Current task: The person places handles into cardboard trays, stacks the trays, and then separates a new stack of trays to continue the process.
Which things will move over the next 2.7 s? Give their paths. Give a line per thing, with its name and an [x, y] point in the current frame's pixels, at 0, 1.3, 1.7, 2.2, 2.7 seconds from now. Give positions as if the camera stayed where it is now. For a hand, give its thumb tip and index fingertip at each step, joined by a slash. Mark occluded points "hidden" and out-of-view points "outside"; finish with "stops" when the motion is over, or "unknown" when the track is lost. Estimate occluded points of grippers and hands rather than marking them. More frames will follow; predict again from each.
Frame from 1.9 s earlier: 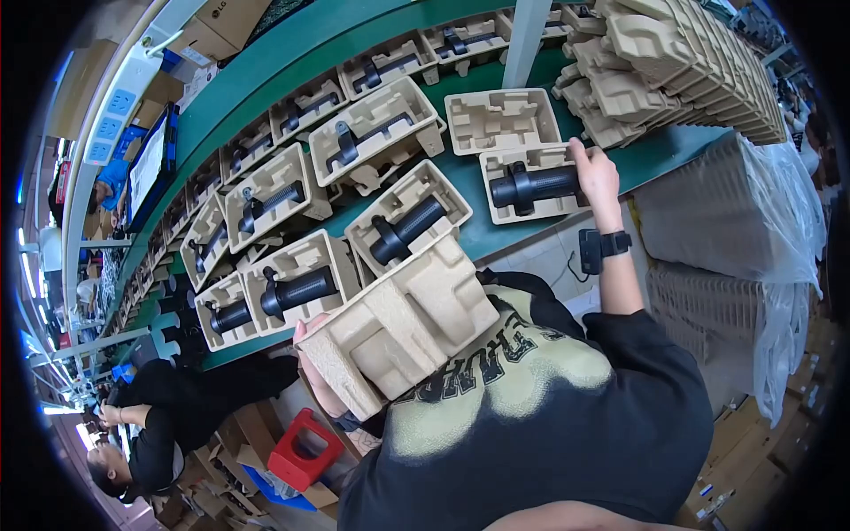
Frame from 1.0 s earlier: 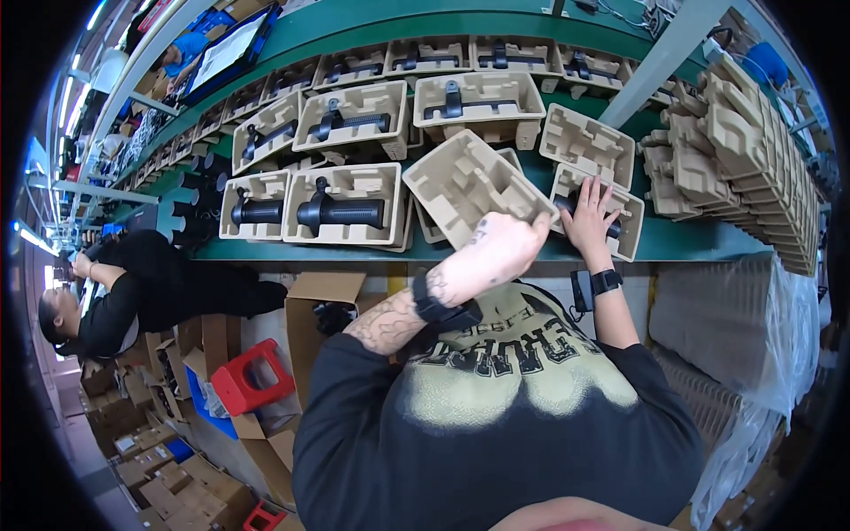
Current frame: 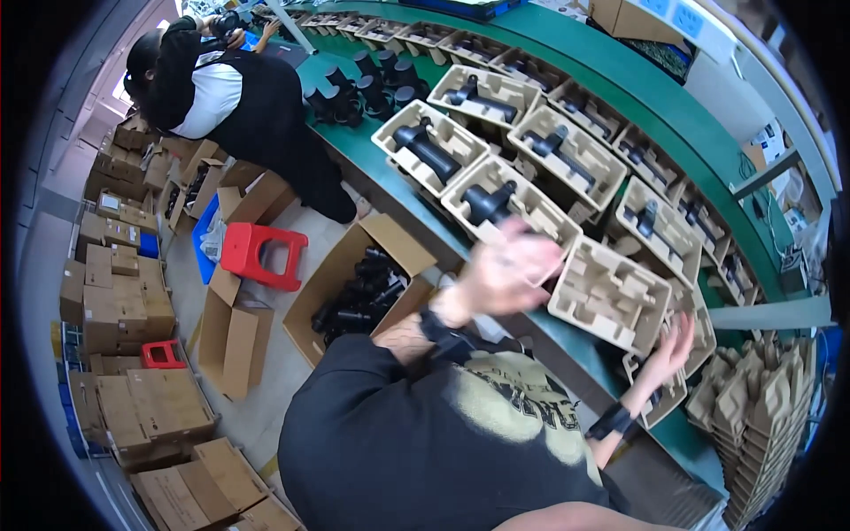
black plastic handle: hidden [362, 89] [638, 260] [691, 315] [702, 317]
black plastic handle: hidden [284, 208] [311, 212] [436, 248] [532, 311]
left hand: [546, 294]/[559, 262] [305, 203]/[311, 210] [352, 206]/[349, 218] [480, 242]/[473, 262] [563, 289]/[559, 314]
right hand: [678, 329]/[691, 317] [369, 99]/[366, 85] [706, 351]/[730, 315] [692, 346]/[709, 346] [678, 306]/[700, 303]

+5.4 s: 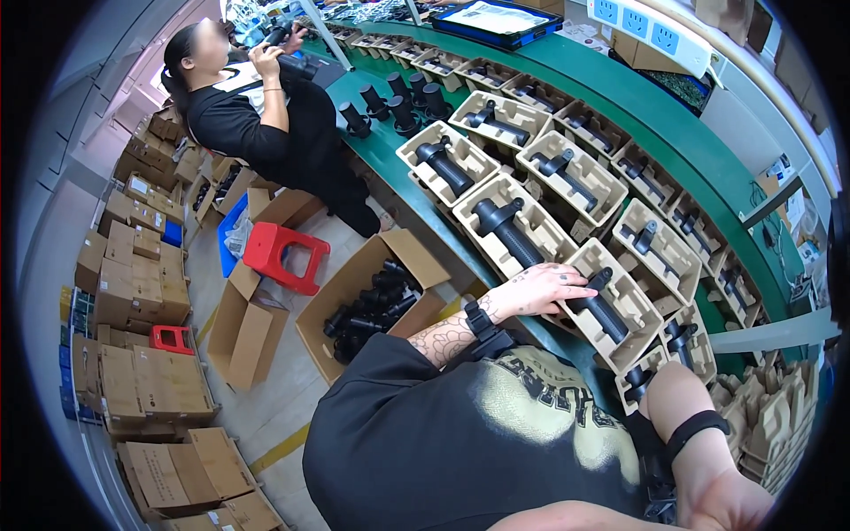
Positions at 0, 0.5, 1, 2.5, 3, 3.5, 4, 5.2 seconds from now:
left hand: [554, 311]/[596, 291] [554, 310]/[595, 290] [554, 313]/[595, 295] [215, 202]/[200, 272] [594, 355]/[606, 358] [747, 470]/[762, 464] unknown

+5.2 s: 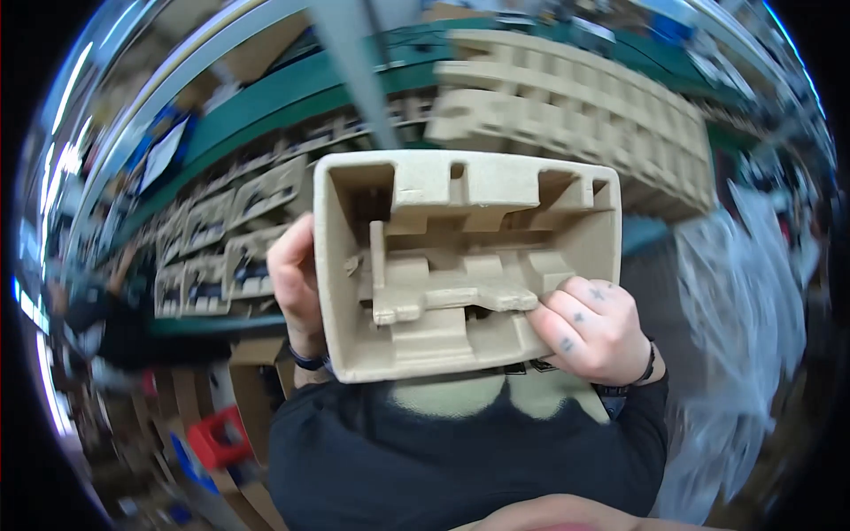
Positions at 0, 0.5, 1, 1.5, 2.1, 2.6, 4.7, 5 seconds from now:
molded cardboard tray: [467, 263] [346, 222] [359, 204] [362, 262] [359, 264] [347, 245] [370, 243] [377, 260]
molded cardboard tray: [467, 268] [349, 227] [358, 225] [365, 275] [358, 266] [346, 250] [357, 163] [363, 180]
left hand: [272, 289]/[334, 237] [336, 289]/[340, 288] [307, 240]/[308, 224] [310, 258]/[306, 250] [289, 249]/[291, 233] [283, 239]/[277, 217] [392, 286]/[407, 263] [391, 299]/[412, 287]
right hand: [542, 343]/[542, 315] [401, 223]/[393, 188] [413, 230]/[418, 235] [423, 228]/[436, 214] [428, 234]/[438, 203] [419, 236]/[427, 206] [386, 210]/[421, 132] [404, 211]/[402, 141]

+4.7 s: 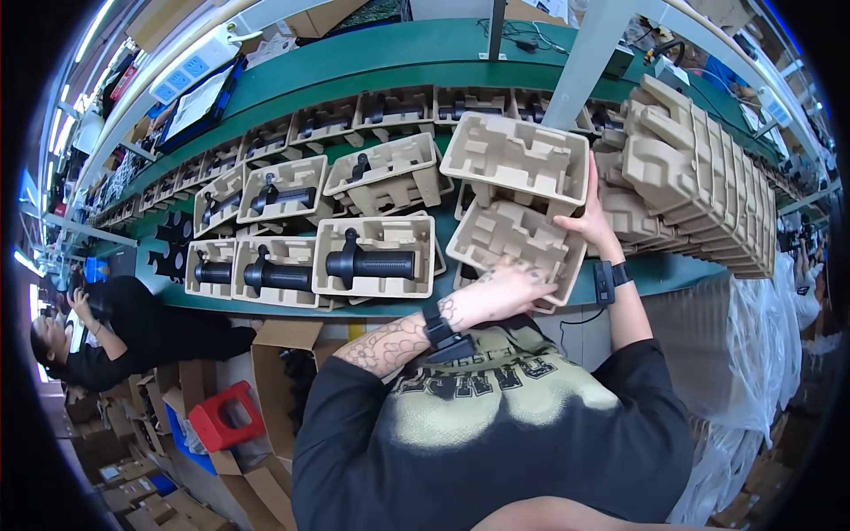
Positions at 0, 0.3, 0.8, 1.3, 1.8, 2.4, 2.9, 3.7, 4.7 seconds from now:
molded cardboard tray: [515, 248] [509, 265] [511, 256] [508, 265] stops
molded cardboard tray: [518, 162] [501, 177] [507, 182] [461, 189] stops
black plastic handle: hidden hidden hidden hidden [201, 295] [177, 290] [166, 294] [258, 314] [289, 297]
black plastic handle: hidden hidden hidden hidden [190, 267] [190, 267] [190, 267] [507, 183] [503, 190]
left hand: [544, 299]/[563, 278] [531, 310]/[552, 299] [543, 298]/[569, 275] [187, 320]/[180, 319] [209, 312]/[197, 314] [176, 288]/[161, 289] [162, 299]/[153, 302] [227, 263]/[256, 240] [239, 232]/[265, 212]
right hand: [554, 222]/[592, 152] [546, 220]/[563, 152] [577, 194]/[571, 166] [637, 304]/[593, 240] [358, 276]/[361, 210] [368, 267]/[375, 208] [379, 289]/[394, 230] [488, 225]/[515, 166] [500, 167]/[513, 140]

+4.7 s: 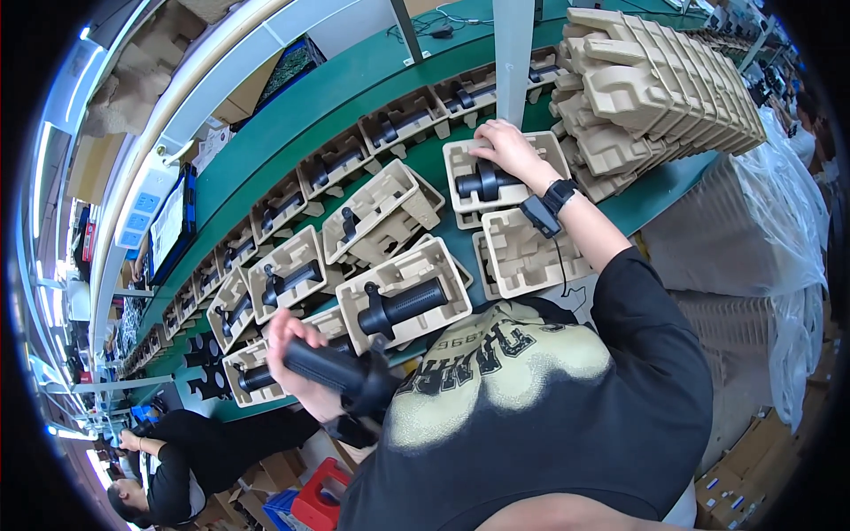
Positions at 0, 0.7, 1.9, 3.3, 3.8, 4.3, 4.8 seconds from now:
black plastic handle: [340, 374] [535, 248] [523, 253] stops
left hand: [266, 337]/[280, 307] [450, 236]/[454, 215] [310, 347]/[294, 332] [403, 411]/[413, 404] [420, 410]/[418, 412] [419, 414]/[416, 413] [403, 403]/[405, 410]
right hand: [476, 160]/[475, 129] [554, 261]/[544, 212] [447, 299]/[430, 284] [409, 273]/[400, 243] [410, 270]/[401, 242] unknown

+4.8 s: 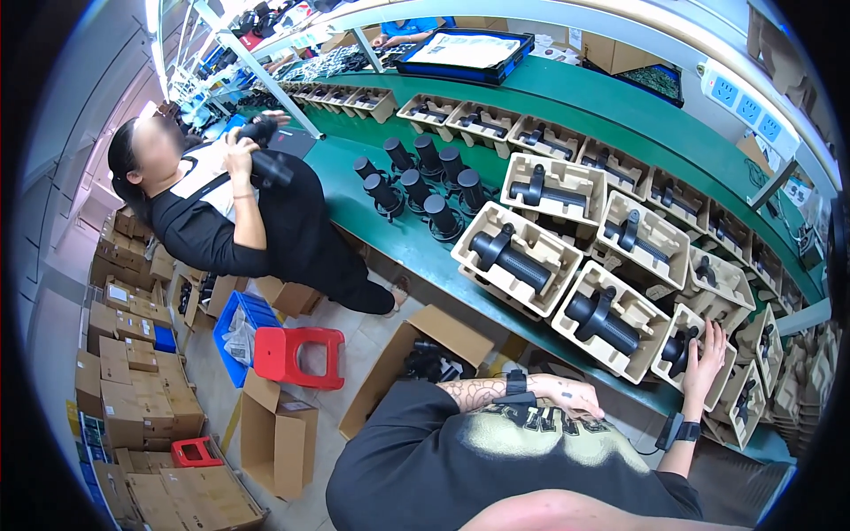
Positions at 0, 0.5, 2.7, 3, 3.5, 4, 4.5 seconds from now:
left hand: [597, 417]/[578, 420] [563, 262]/[564, 256] [565, 280]/[561, 275] stops

